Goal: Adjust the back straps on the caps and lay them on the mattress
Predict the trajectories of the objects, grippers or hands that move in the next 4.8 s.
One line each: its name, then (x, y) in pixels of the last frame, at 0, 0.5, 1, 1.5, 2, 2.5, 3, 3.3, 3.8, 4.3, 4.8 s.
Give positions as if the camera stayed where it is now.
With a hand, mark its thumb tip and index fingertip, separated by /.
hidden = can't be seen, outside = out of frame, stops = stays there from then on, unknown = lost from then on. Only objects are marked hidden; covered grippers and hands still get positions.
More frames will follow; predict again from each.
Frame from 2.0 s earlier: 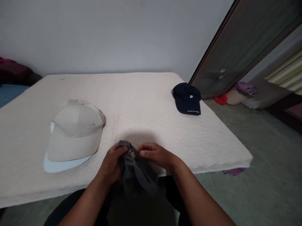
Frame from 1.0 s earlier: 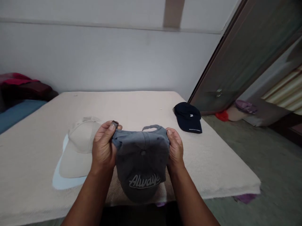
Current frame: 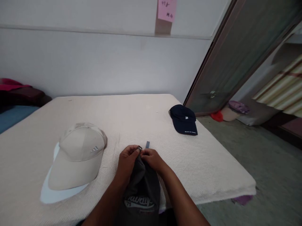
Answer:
gray cap with Always lettering: (141, 193) (146, 192) (146, 194) (146, 198) (146, 201) (145, 203) (145, 203) stops
left hand: (140, 148)/(141, 148) (142, 148)/(141, 147) (141, 148)/(141, 145) (145, 152)/(146, 152) (145, 153)/(147, 150) (145, 155)/(148, 152) (146, 155)/(145, 155) (146, 156)/(145, 157) (146, 157)/(145, 158) (148, 158)/(145, 160) (146, 160)/(145, 157)
right hand: (143, 158)/(141, 157) (162, 139)/(161, 137) (151, 146)/(151, 152) (149, 150)/(147, 154) (149, 151)/(150, 154) (149, 155)/(152, 157) (150, 156)/(153, 158) (150, 155)/(153, 158) (149, 158)/(151, 160) (148, 157)/(147, 155) (149, 159)/(146, 155)

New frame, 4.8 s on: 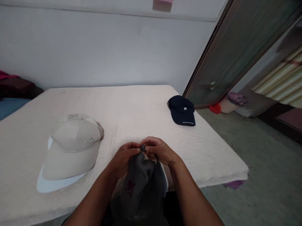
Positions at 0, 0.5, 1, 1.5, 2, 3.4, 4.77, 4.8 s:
left hand: (142, 149)/(142, 147) (142, 150)/(144, 150) (145, 151)/(144, 153) (145, 155)/(147, 158) (143, 150)/(141, 155) (142, 148)/(141, 152) (144, 150)/(141, 155) (144, 150)/(141, 155)
right hand: (145, 149)/(143, 145) (146, 142)/(146, 141) (157, 138)/(157, 137) (157, 137)/(157, 136) (145, 148)/(145, 146) (151, 138)/(150, 139) (146, 145)/(147, 146) (146, 146)/(147, 146)

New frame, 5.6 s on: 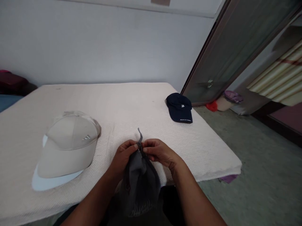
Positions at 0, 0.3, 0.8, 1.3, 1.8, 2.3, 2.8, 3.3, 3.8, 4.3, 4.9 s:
left hand: (138, 145)/(137, 147) (138, 146)/(138, 149) (142, 149)/(141, 152) (144, 149)/(140, 153) (143, 150)/(139, 153) (143, 151)/(140, 153) (143, 151)/(141, 153) (143, 151)/(140, 152) stops
right hand: (143, 150)/(142, 149) (144, 154)/(143, 153) (146, 142)/(143, 142) (144, 150)/(142, 149) (146, 149)/(145, 149) (146, 150)/(144, 149) (145, 150)/(144, 150) (144, 150)/(144, 150) (145, 150)/(144, 150) (143, 148)/(143, 149) (143, 148)/(143, 147)

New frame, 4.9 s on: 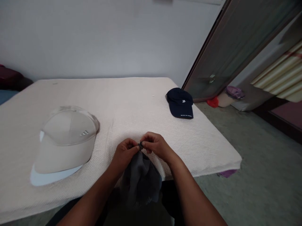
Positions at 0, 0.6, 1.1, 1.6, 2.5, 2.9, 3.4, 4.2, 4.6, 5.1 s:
gray cap with Always lettering: (141, 184) (141, 184) (139, 185) (138, 185) stops
right hand: (143, 144)/(142, 143) (143, 145)/(142, 145) (141, 144)/(142, 145) (139, 145)/(139, 146) stops

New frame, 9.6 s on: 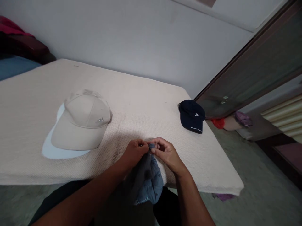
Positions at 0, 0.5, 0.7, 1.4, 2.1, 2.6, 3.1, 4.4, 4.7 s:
gray cap with Always lettering: (144, 181) (145, 182) (146, 182) (146, 182) (148, 181) (149, 181) (151, 181) (137, 148) (146, 158)
left hand: (150, 149)/(148, 151) (151, 150)/(149, 152) (152, 150)/(150, 152) (150, 150)/(149, 153) (152, 148)/(151, 151) (152, 148)/(151, 152) (157, 151)/(153, 152) unknown
right hand: (151, 149)/(150, 143) (151, 153)/(150, 147) (151, 153)/(152, 148) (150, 154)/(150, 146) (151, 152)/(152, 146) (152, 147)/(151, 144) (155, 149)/(155, 149) (150, 131)/(147, 129) (151, 139)/(150, 136)

